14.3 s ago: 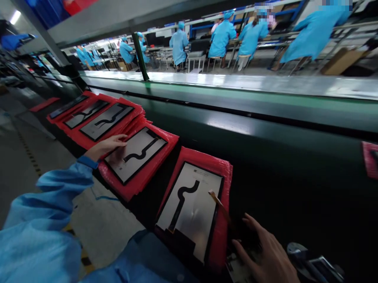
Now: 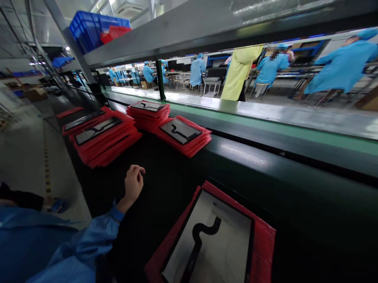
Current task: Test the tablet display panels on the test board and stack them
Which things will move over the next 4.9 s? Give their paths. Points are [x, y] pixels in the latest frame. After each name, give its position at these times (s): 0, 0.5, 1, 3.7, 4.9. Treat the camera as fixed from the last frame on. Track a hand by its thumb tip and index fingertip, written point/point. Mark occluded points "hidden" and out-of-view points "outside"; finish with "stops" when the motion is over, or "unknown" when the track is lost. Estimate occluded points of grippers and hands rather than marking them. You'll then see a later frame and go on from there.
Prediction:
black curved display flex cable: [197, 233] [197, 233] [197, 233] outside outside
left hand: [139, 174]/[145, 173] [141, 173]/[145, 174] [179, 195]/[183, 189] outside outside

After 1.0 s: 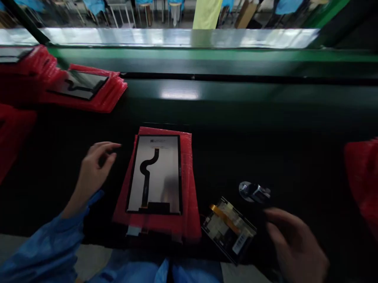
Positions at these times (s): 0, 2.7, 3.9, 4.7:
test circuit board with orange ribbon: [229, 230] [223, 207] [217, 210] [218, 212]
black curved display flex cable: [144, 169] [168, 182] [168, 183] [169, 186]
left hand: [115, 153]/[118, 146] [188, 175]/[178, 184] [183, 186]/[184, 190] [186, 193]/[185, 197]

